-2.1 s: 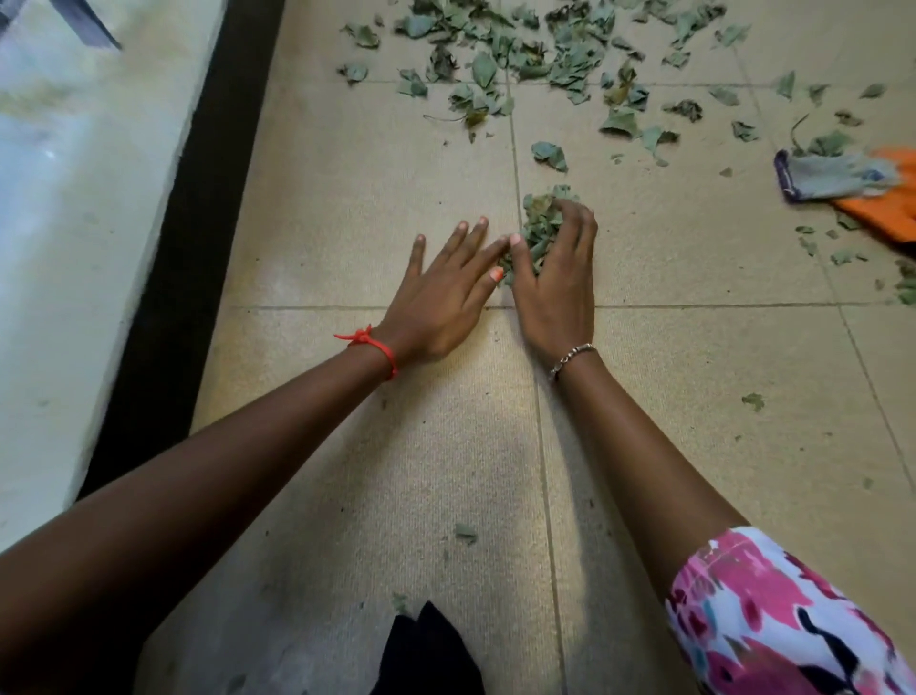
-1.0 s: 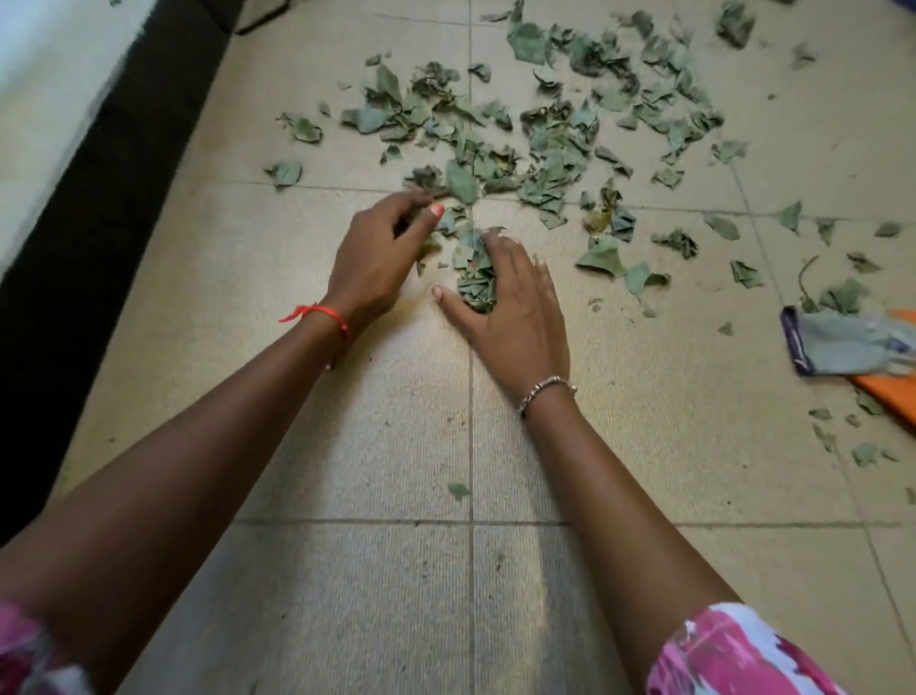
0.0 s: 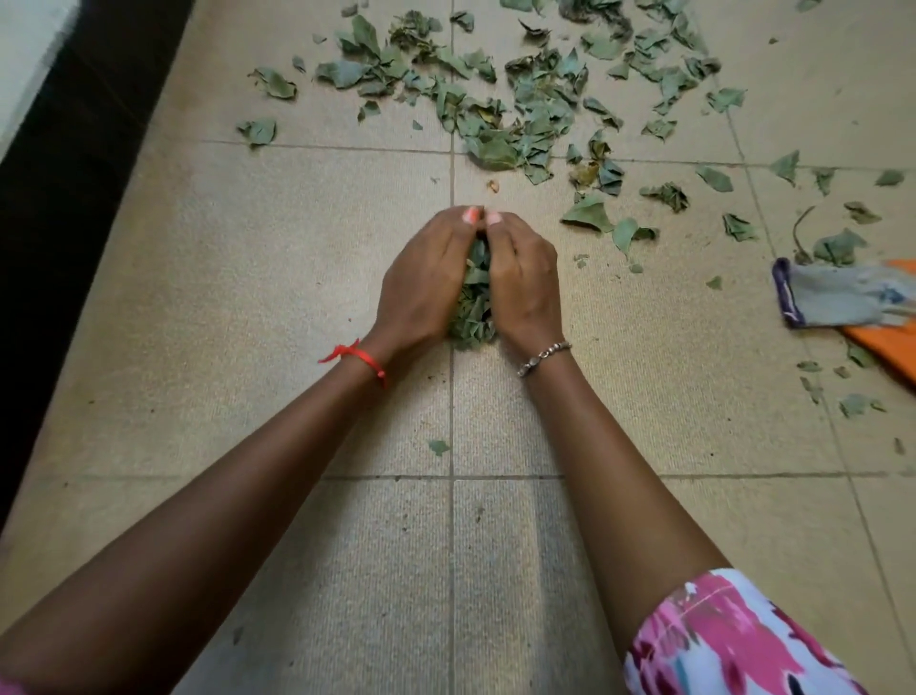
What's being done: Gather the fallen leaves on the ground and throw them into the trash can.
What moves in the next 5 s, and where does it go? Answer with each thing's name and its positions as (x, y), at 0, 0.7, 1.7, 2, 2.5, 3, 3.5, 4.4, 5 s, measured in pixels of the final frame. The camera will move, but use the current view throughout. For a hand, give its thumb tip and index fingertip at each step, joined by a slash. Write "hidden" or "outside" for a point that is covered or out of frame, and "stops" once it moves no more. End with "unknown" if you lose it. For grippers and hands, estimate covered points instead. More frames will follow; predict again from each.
bunch of green leaves: (474, 294) (416, 350) (230, 589) (204, 620) (186, 634) (218, 618) (327, 649) (503, 644) outside
green leaf scraps: hidden hidden (336, 621) (336, 621) (303, 690) hidden hidden hidden hidden
left hand: (468, 209)/(491, 212) (413, 292)/(440, 269) (229, 486)/(174, 585) (212, 507)/(151, 611) (192, 527)/(128, 624) (223, 512)/(163, 609) (338, 533)/(286, 648) (542, 560)/(520, 642) outside
right hand: (496, 208)/(468, 219) (416, 304)/(398, 322) (380, 421)/(410, 387) (361, 462)/(389, 386) outside/(332, 684) (286, 650)/(289, 560) outside/(491, 679) (527, 670)/(515, 627) outside

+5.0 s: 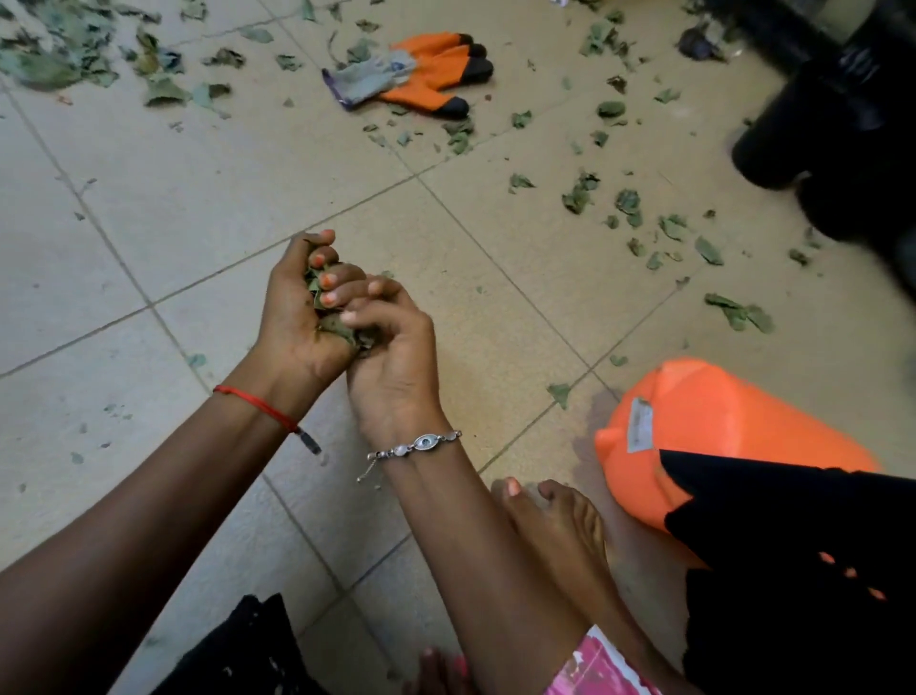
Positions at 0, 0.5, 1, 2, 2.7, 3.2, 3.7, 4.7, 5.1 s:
bunch of green leaves: (332, 305) (546, 234) (540, 254) (529, 239) (504, 263) (475, 258) (434, 228) (355, 189) (346, 188)
bunch of green leaves: (630, 215) (630, 215) (630, 215) (595, 207) (569, 284) (545, 247) (488, 204) (441, 160) (435, 156)
left hand: (340, 230)/(322, 264) (553, 183)/(549, 195) (554, 193)/(546, 213) (537, 188)/(529, 208) (517, 211)/(506, 232) (484, 208)/(472, 227) (434, 169)/(426, 194) (349, 135)/(342, 157) (335, 131)/(330, 156)
right hand: (330, 324)/(355, 303) (774, 202)/(755, 229) (539, 467)/(539, 494) (623, 172)/(630, 166) (604, 267)/(600, 255) (496, 258)/(573, 216) (449, 198)/(470, 177) (403, 161)/(447, 114) (397, 158)/(437, 118)

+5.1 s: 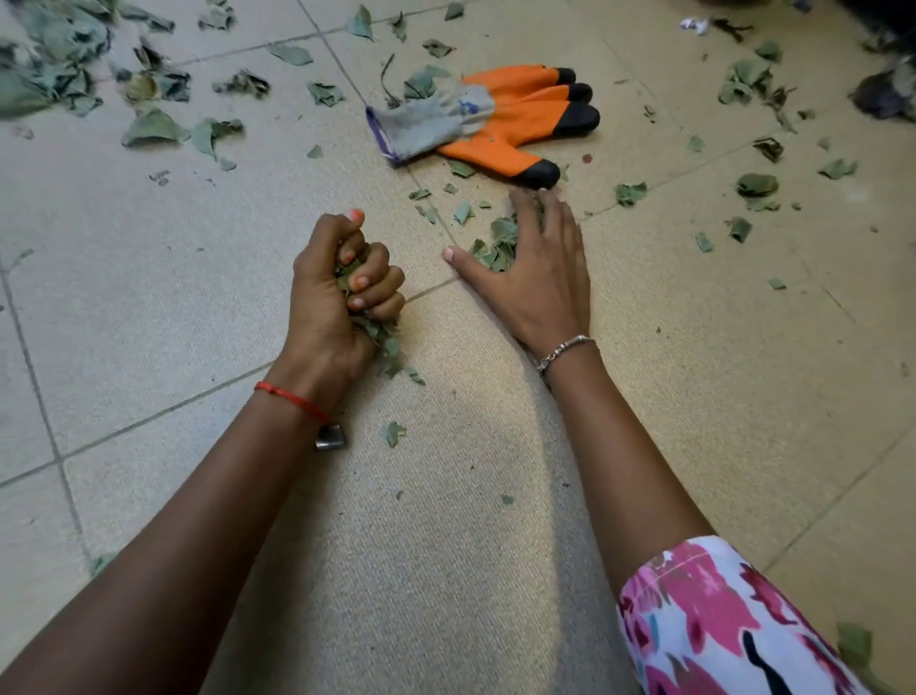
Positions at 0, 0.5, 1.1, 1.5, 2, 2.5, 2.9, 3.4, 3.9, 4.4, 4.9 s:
bunch of green leaves: (364, 304) (343, 293) (341, 295) (358, 280) hidden hidden hidden outside outside hidden hidden
bunch of green leaves: (501, 241) (436, 219) (452, 230) outside hidden hidden hidden outside outside hidden hidden
left hand: (361, 214)/(342, 266) (331, 205)/(313, 257) (332, 213)/(316, 262) (345, 204)/(325, 229) unknown
right hand: (448, 244)/(512, 187) (387, 223)/(426, 181) (431, 204)/(453, 212) (464, 250)/(462, 264) unknown

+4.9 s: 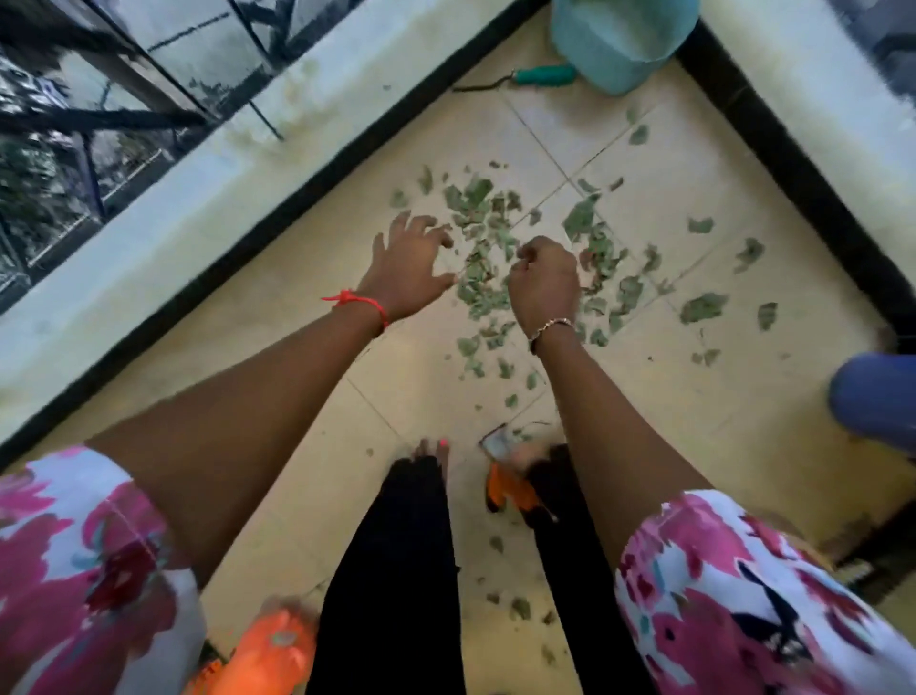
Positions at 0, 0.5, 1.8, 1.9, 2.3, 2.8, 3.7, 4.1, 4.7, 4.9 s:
large bunch of green leaves: (484, 251) (484, 251) (478, 198) (473, 198) (479, 201) (489, 211) (497, 243) (495, 243) (485, 245) (488, 250)
left hand: (456, 272)/(446, 241) (418, 238)/(415, 205) (446, 222)/(443, 152) (443, 219)/(443, 153) (463, 208)/(462, 156) (494, 187)/(509, 179) (493, 215)/(506, 215) (486, 207)/(503, 205) (485, 209)/(501, 210) (484, 214)/(500, 219)
right hand: (531, 262)/(524, 253) (456, 248)/(458, 245) (459, 197)/(489, 186) (461, 199)/(488, 189) (474, 211)/(509, 204) (513, 194)/(517, 186) (496, 252)/(527, 260) (513, 233)/(532, 231) (510, 228)/(510, 219) (518, 301)/(533, 302)

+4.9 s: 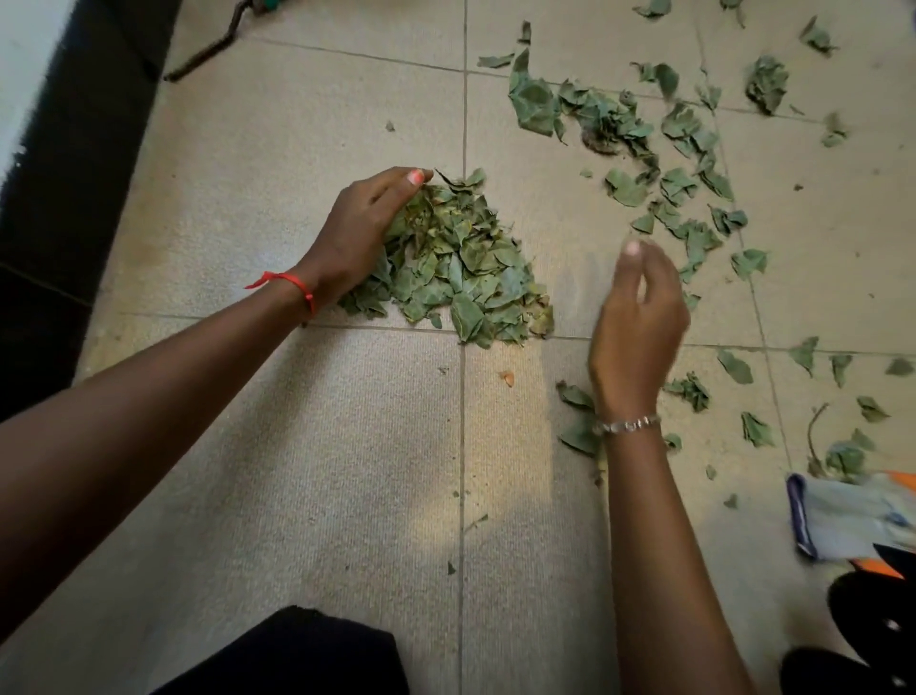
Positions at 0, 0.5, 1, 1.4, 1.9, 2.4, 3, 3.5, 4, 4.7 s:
large bunch of green leaves: (455, 261) (419, 252) (422, 275) (412, 272) (397, 254) (370, 227) (382, 237) (398, 82) hidden hidden
left hand: (416, 173)/(440, 179) (375, 171)/(391, 157) (380, 187)/(389, 181) (399, 182)/(408, 169) (371, 165)/(391, 161) (345, 184)/(383, 175) (374, 185)/(395, 177) (393, 7)/outside unknown
right hand: (631, 246)/(634, 238) (454, 207)/(493, 181) (451, 182)/(419, 195) (370, 351)/(464, 240) (406, 205)/(442, 174) (382, 194)/(373, 179) (387, 204)/(379, 191) (412, 49)/(398, 15) unknown

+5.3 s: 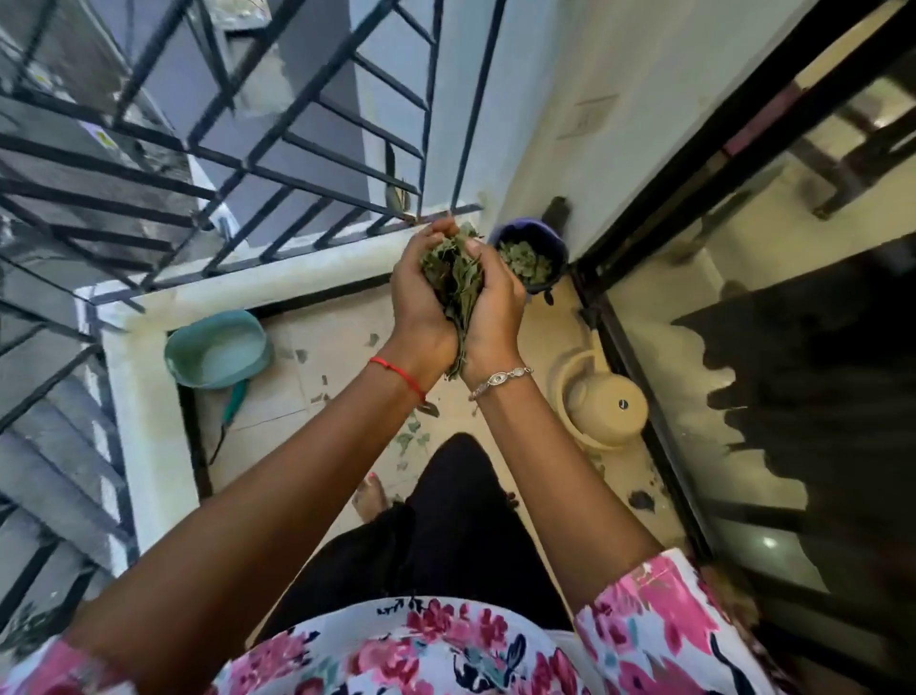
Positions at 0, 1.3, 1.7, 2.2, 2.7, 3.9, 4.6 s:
large bunch of green leaves: (454, 275) (541, 252) (530, 254) hidden hidden hidden hidden
left hand: (446, 234)/(455, 222) (531, 237)/(536, 237) (519, 241)/(521, 250) (444, 285)/(438, 284) (419, 360)/(400, 356) (394, 356)/(393, 349) (404, 377)/(397, 367)
right hand: (459, 250)/(453, 241) (542, 244)/(541, 243) (537, 238)/(529, 245) (452, 279)/(448, 278) (409, 328)/(407, 310) (416, 336)/(410, 333) (439, 354)/(443, 339)

